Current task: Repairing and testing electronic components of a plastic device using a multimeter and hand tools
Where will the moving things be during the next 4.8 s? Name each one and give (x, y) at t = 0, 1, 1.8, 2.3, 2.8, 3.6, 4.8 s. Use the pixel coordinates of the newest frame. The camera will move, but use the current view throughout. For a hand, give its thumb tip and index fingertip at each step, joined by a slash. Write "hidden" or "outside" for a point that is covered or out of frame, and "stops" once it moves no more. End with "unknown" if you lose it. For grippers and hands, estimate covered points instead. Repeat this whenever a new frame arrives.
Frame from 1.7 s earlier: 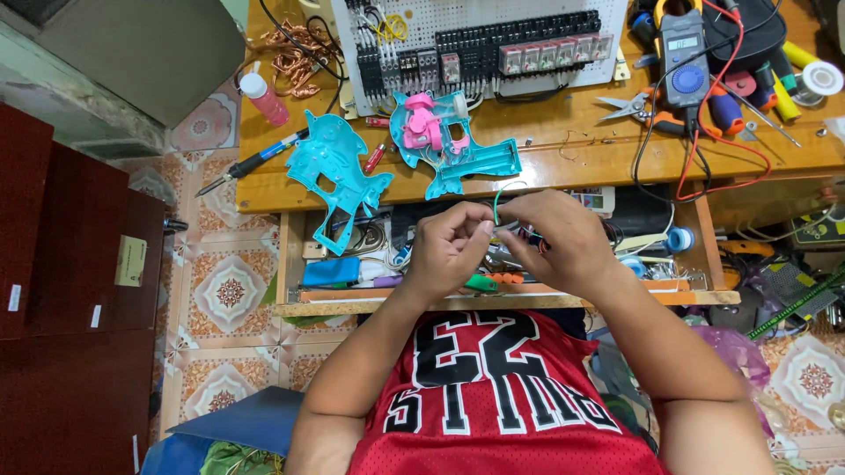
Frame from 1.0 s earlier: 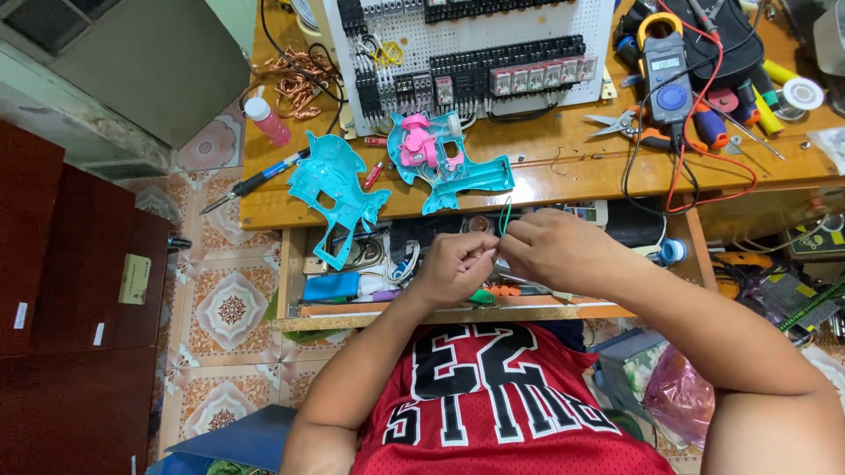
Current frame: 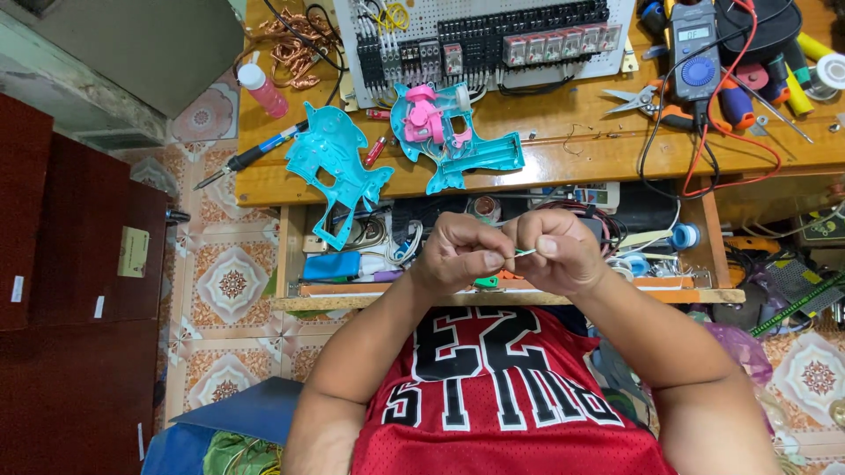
short green wire: (523, 252) (459, 240) (376, 250) (398, 239) (449, 225) (465, 211) (506, 224)
left hand: (507, 261)/(517, 262) (465, 252)/(459, 250) (359, 254)/(367, 255) (362, 248)/(369, 248) (445, 226)/(440, 228) (468, 214)/(462, 215) (474, 234)/(487, 244)
right hand: (538, 245)/(538, 262) (468, 245)/(459, 237) (227, 109)/(235, 110) (295, 211)/(297, 209) (456, 228)/(450, 224) (468, 205)/(467, 202) (524, 163)/(524, 167)

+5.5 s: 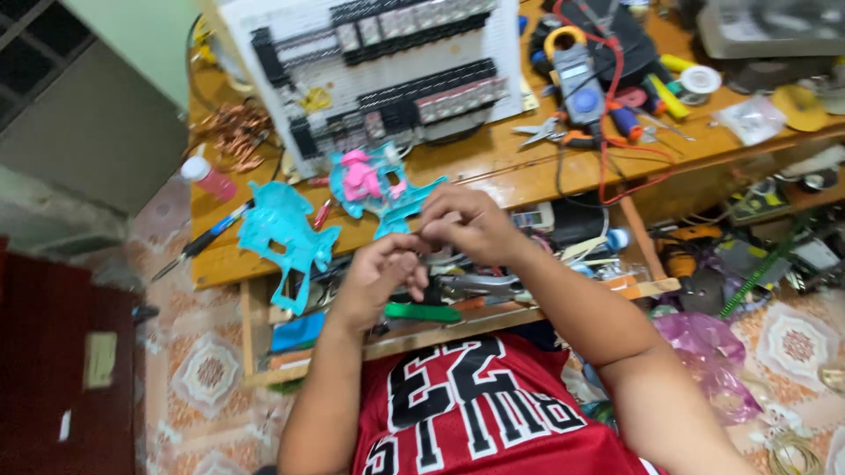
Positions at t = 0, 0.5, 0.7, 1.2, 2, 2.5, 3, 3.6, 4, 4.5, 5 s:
short green wire: (429, 251) (460, 229) (460, 231) (454, 234) (445, 229) (431, 235) (438, 243) (434, 265) (436, 263) (428, 246) (428, 272)
pliers with green and black handles: hidden hidden hidden hidden hidden (626, 144) (483, 230) (470, 233) (469, 235) (470, 250) (456, 289)
left hand: (415, 258)/(425, 243) (418, 227)/(424, 229) (417, 225)/(421, 229) (412, 222)/(420, 228) (402, 220)/(414, 225) (401, 221)/(407, 217) (416, 232)/(419, 225) (414, 237)/(422, 233) (419, 238)/(427, 239) (424, 253)/(431, 253) (413, 262)/(409, 267)
right hand: (424, 224)/(421, 223) (569, 83)/(567, 71) (646, 49)/(662, 41) (638, 85)/(672, 83) (801, 24)/(764, 31) (617, 167)/(610, 132) (482, 251)/(496, 239) (471, 253)/(487, 243) (468, 252)/(481, 246) (466, 268)/(476, 271) (456, 301)/(455, 324)

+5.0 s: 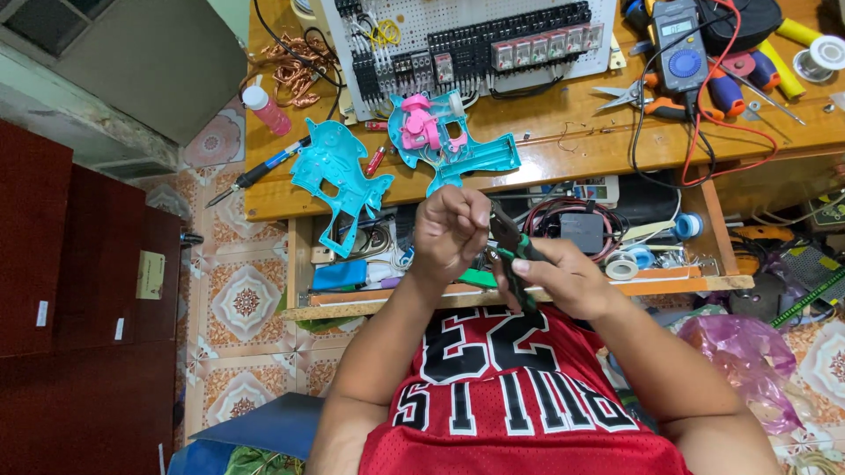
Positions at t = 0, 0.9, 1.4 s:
short green wire: (486, 230) (491, 208) (485, 198)
pliers with green and black handles: (515, 251) (531, 219) (521, 224)
left hand: (472, 217)/(466, 222) (478, 221)/(484, 224) (491, 228)/(494, 235)
right hand: (513, 263)/(508, 287) (527, 233)/(529, 235) (513, 237)/(520, 247)

